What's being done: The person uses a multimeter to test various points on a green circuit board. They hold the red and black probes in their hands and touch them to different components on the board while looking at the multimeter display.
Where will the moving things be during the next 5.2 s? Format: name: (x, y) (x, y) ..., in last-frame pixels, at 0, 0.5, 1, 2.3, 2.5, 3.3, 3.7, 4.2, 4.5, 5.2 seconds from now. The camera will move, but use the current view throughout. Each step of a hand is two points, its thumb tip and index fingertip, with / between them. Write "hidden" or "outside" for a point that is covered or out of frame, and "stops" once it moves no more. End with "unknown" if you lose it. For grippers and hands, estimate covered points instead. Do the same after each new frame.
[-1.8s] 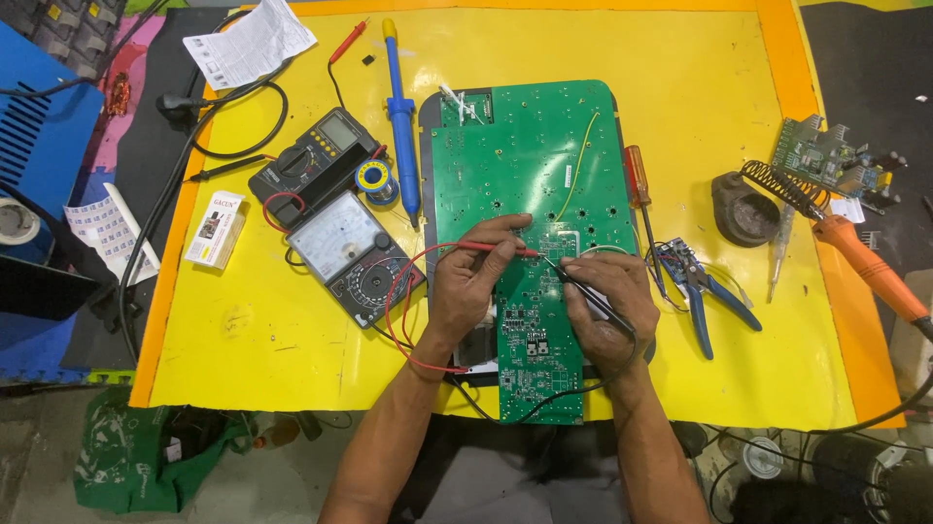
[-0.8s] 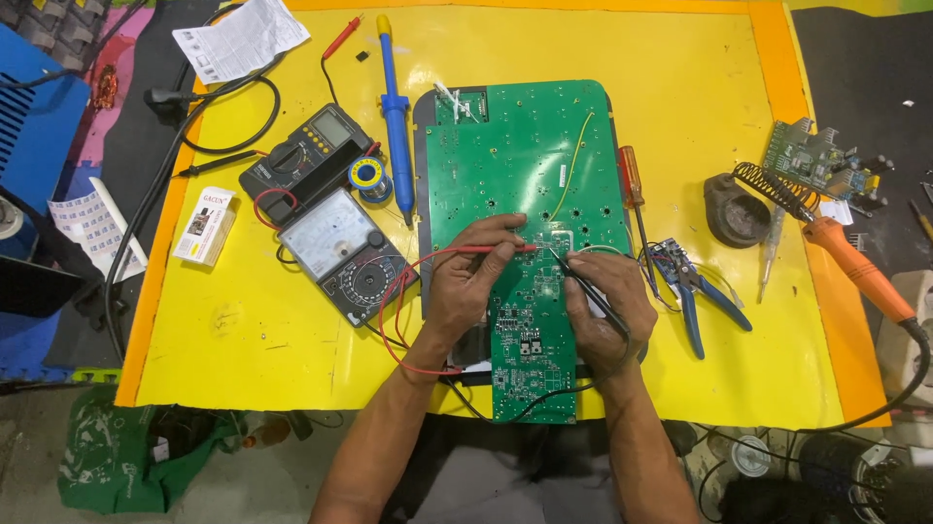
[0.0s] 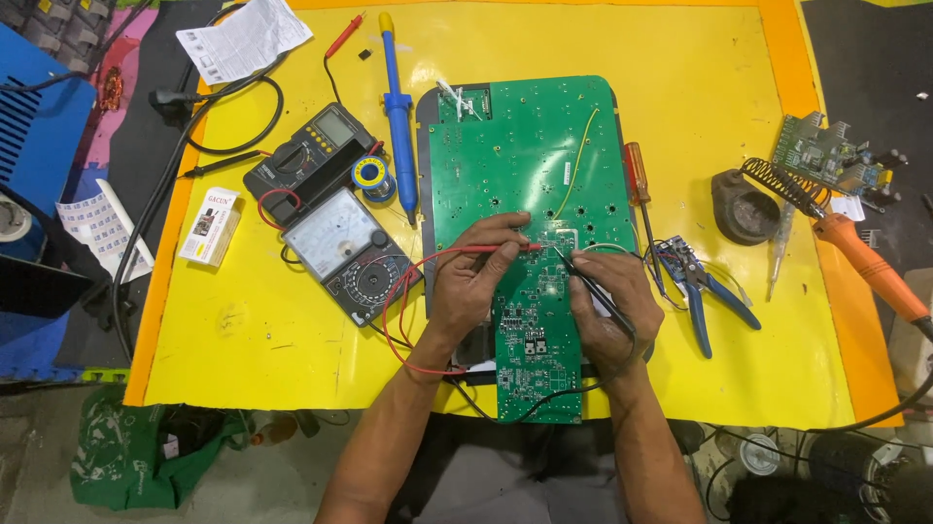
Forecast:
black multimeter probe: (593, 290) (594, 287) (591, 286) (580, 289) (596, 286) (581, 280) stops

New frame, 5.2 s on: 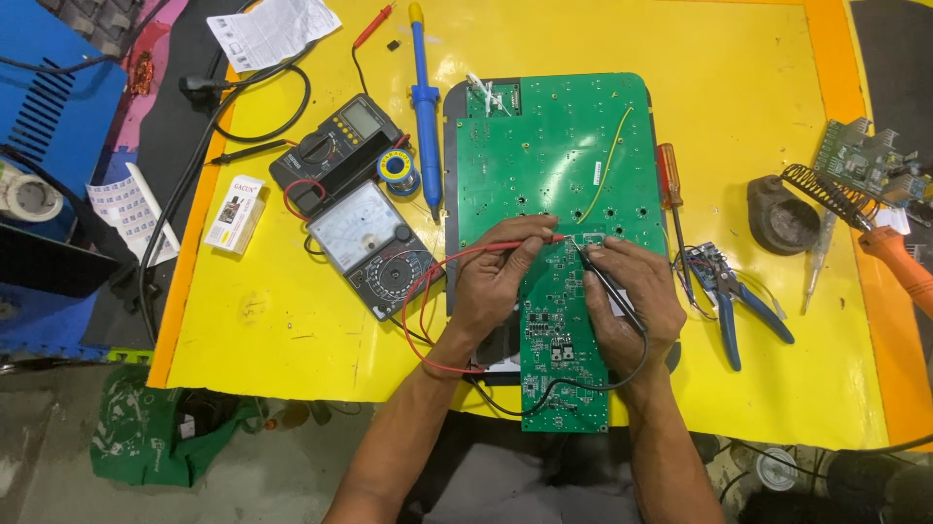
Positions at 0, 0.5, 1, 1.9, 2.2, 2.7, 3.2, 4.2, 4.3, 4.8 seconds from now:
left hand: (537, 236)/(549, 230) (536, 237)/(549, 232) (537, 237)/(550, 232) (539, 236)/(549, 233) (533, 235)/(547, 232) (536, 238)/(548, 235) (533, 237)/(547, 236) (533, 239)/(544, 242) (534, 238)/(544, 241) (517, 230)/(535, 239)

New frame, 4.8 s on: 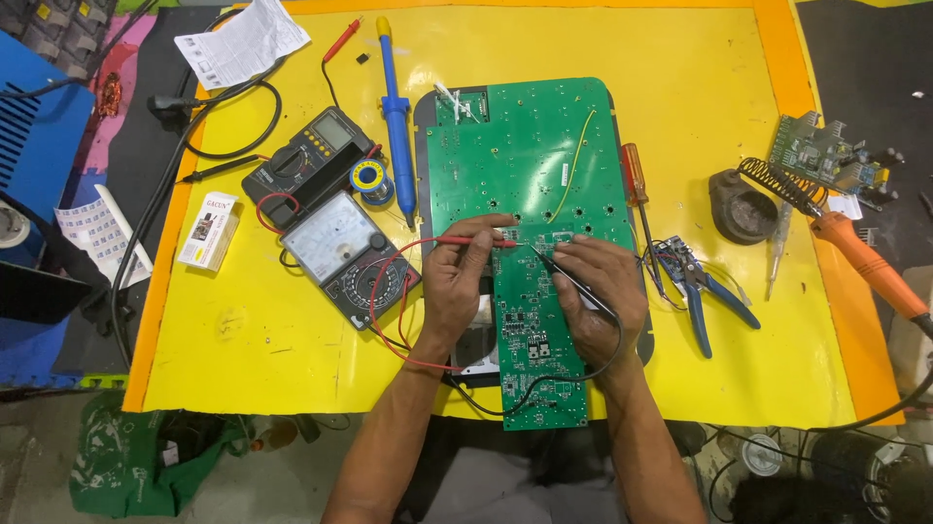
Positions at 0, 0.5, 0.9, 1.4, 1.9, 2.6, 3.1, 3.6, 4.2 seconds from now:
red multimeter probe: (478, 242) (479, 240) (481, 241) (476, 242) (477, 241) (459, 237) (461, 239) stops
black multimeter probe: (574, 282) (573, 281) (573, 283) (571, 281) (572, 281) (561, 266) (560, 268) (565, 274) (565, 277)
left hand: (485, 233)/(503, 241) (489, 234)/(504, 238) (491, 233)/(507, 239) (488, 234)/(505, 240) (489, 233)/(504, 241) (469, 230)/(486, 233) (468, 230)/(485, 233) (474, 231)/(490, 234) (485, 231)/(493, 232)
right hand: (555, 276)/(554, 259) (553, 273)/(553, 257) (554, 272)/(552, 256) (551, 272)/(551, 257) (552, 274)/(551, 256) (537, 256)/(540, 247) stops

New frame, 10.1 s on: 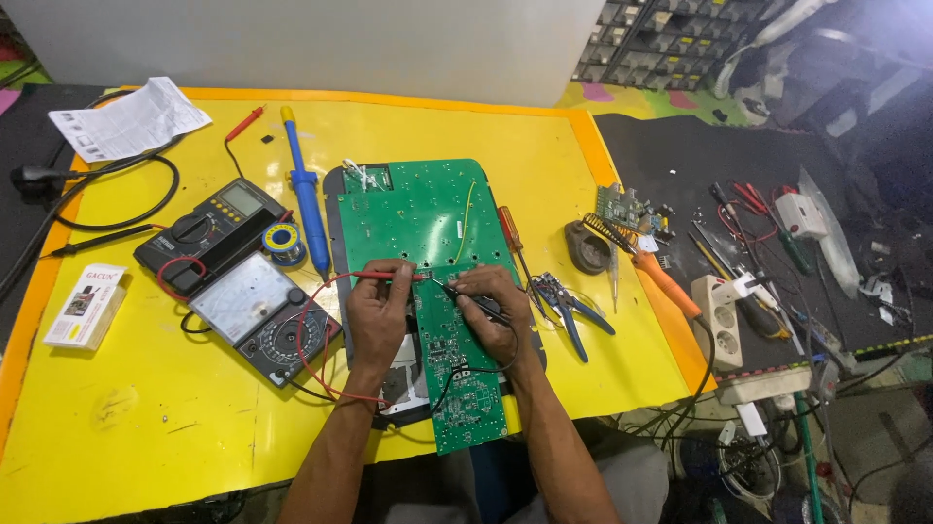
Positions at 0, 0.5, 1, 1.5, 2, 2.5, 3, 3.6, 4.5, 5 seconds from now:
red multimeter probe: (392, 275) (393, 275) (394, 277) (392, 275) (392, 275) (390, 276) (419, 314) (404, 305) (404, 301) (423, 315)
black multimeter probe: (475, 301) (477, 304) (477, 303) (476, 302) (476, 303) (477, 301) (455, 308) (423, 307) (422, 305) (430, 311)
orange soldering iron in coil stand: (646, 262) (646, 262) (646, 262) (646, 262) (646, 262) (646, 262) (646, 262) (645, 255) (622, 221) (622, 221)
clear tester screwdriver: (614, 275) (614, 275) (614, 275) (614, 275) (614, 275) (614, 275) (614, 275) (613, 274) (599, 246) (601, 253)
left hand: (405, 270)/(413, 277) (408, 268)/(414, 275) (409, 268)/(413, 275) (407, 269)/(413, 276) (408, 268)/(413, 274) (405, 271)/(413, 277) (434, 292)/(436, 261) (426, 278)/(432, 255) (428, 278)/(430, 255) (441, 284)/(433, 259)
right hand: (459, 293)/(457, 291) (460, 293)/(458, 290) (459, 293)/(459, 289) (459, 293)/(458, 288) (459, 293)/(457, 287) (460, 294)/(459, 289) (426, 302)/(431, 286) (596, 273)/(611, 260) (579, 255)/(604, 239) (428, 332)/(407, 318)

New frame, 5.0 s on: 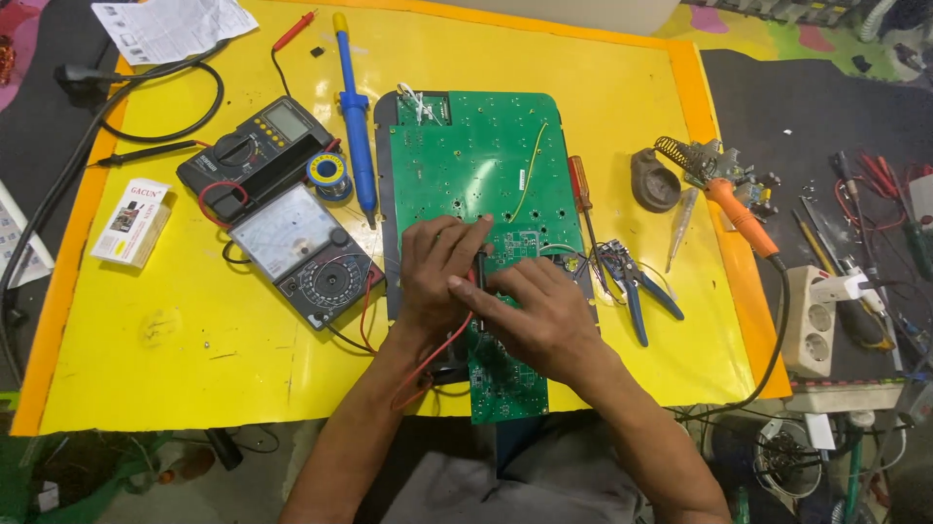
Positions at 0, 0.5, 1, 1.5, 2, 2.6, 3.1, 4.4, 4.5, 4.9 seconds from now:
red multimeter probe: (472, 279) (416, 247) (446, 257) (462, 261) stops
black multimeter probe: (481, 277) (589, 249) (576, 255) (565, 281) stops
left hand: (497, 245)/(491, 217) (444, 229)/(460, 198) (482, 244)/(487, 224) (495, 259)/(498, 247) stops
right hand: (477, 301)/(455, 285) (574, 241)/(566, 236) (557, 255)/(556, 236) (537, 270)/(535, 258) (533, 272)/(530, 267) stops

